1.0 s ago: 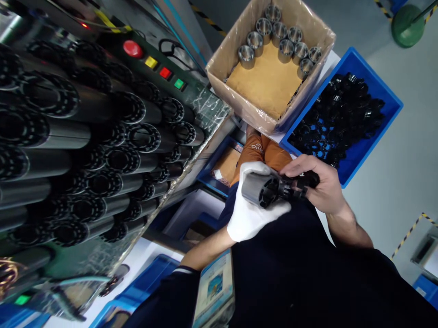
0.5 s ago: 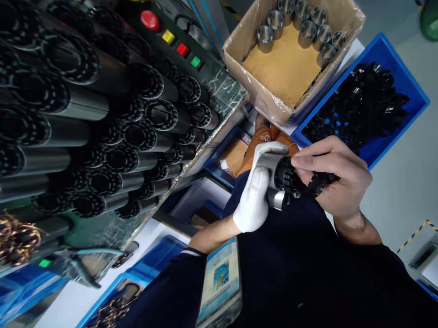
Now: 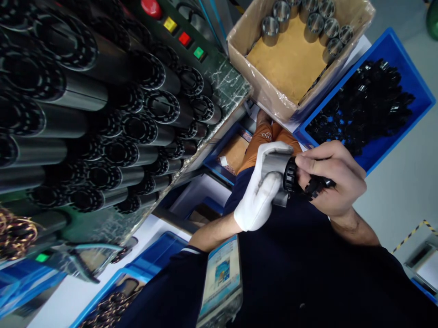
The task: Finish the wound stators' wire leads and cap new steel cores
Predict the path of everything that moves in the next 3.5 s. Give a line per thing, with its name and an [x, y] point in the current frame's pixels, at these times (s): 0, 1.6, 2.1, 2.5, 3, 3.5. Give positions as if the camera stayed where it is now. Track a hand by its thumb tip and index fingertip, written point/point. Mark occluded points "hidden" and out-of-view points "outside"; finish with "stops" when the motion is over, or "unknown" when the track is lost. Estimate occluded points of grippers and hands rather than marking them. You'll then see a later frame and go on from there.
steel stator core: [276, 169] hidden [264, 157] [270, 160] [274, 161] [285, 165]
steel stator core: [281, 197] hidden [289, 182] [284, 182] [279, 182] [286, 191]
black plastic end caps: [313, 184] [324, 190] [315, 188] hidden hidden hidden
black plastic end caps: hidden hidden hidden hidden [350, 132] [329, 174]
right hand: [288, 166]/[287, 168] [282, 204]/[297, 173] [276, 205]/[293, 165] [309, 144]/[308, 145] [334, 130]/[338, 128] [293, 186]/[306, 154]

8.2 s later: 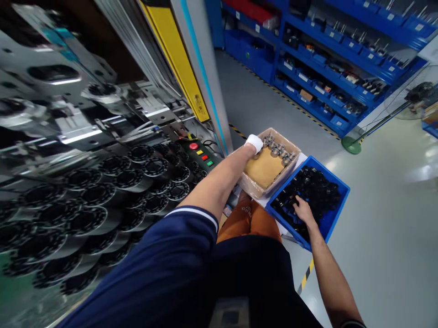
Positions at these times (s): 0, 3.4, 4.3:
steel stator core: hidden [215, 218] [225, 211]
steel stator core: hidden [219, 239] [236, 227]
black plastic end caps: hidden [247, 237] [260, 234]
left hand: [273, 148]/[270, 143] [199, 200]/[226, 204] [219, 203]/[235, 202]

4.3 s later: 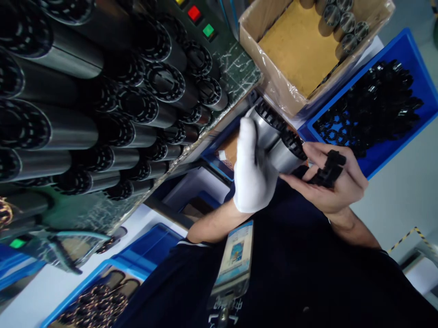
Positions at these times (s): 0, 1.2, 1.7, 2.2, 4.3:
steel stator core: [264, 126] hidden [285, 164] [283, 167] [268, 161]
steel stator core: [285, 153] hidden [282, 192] hidden hidden
black plastic end caps: [328, 169] [309, 175] [321, 175] [317, 174] hidden
right hand: [284, 174]/[313, 144] [286, 189]/[300, 156] [288, 192]/[312, 150] [304, 190]/[309, 156] [324, 176]/[326, 113]

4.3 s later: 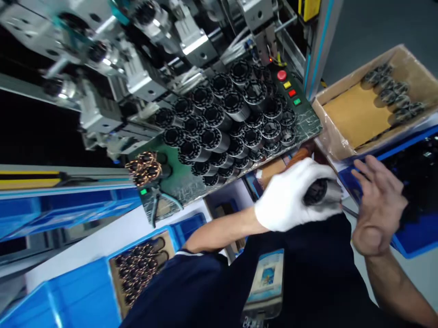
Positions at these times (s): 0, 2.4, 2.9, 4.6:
steel stator core: hidden hidden [393, 125] [332, 196]
black plastic end caps: hidden [355, 183] [376, 185] [385, 223]
left hand: [338, 206]/[334, 179] [396, 84]/[392, 74] [419, 109]/[415, 129] [328, 198]/[336, 180]
right hand: [369, 219]/[377, 170] [349, 180]/[347, 176] [371, 176]/[370, 174] [340, 215]/[358, 206]

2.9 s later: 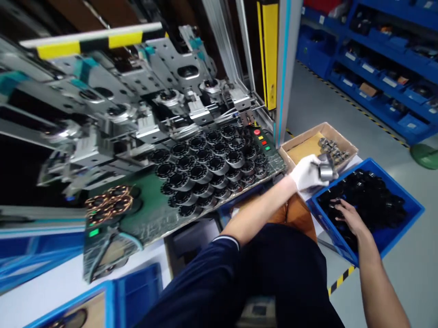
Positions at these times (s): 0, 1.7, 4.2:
steel stator core: [324, 162] [289, 210] [290, 200]
steel stator core: [327, 173] hidden [304, 224]
black plastic end caps: [337, 210] [316, 219] [321, 234]
left hand: [332, 153]/[337, 164] [284, 210]/[292, 199] [293, 201]/[285, 191]
right hand: [331, 201]/[331, 201] [294, 222]/[299, 210] [298, 237]/[306, 211]

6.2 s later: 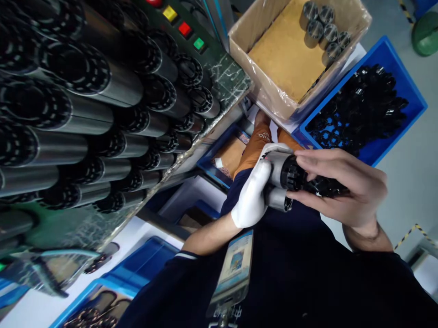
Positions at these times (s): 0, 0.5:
steel stator core: [279, 169] [264, 161]
steel stator core: [279, 198] [279, 185]
left hand: [259, 157]/[286, 153] [282, 163]/[274, 143]
right hand: [287, 191]/[293, 165] [300, 186]/[311, 150]

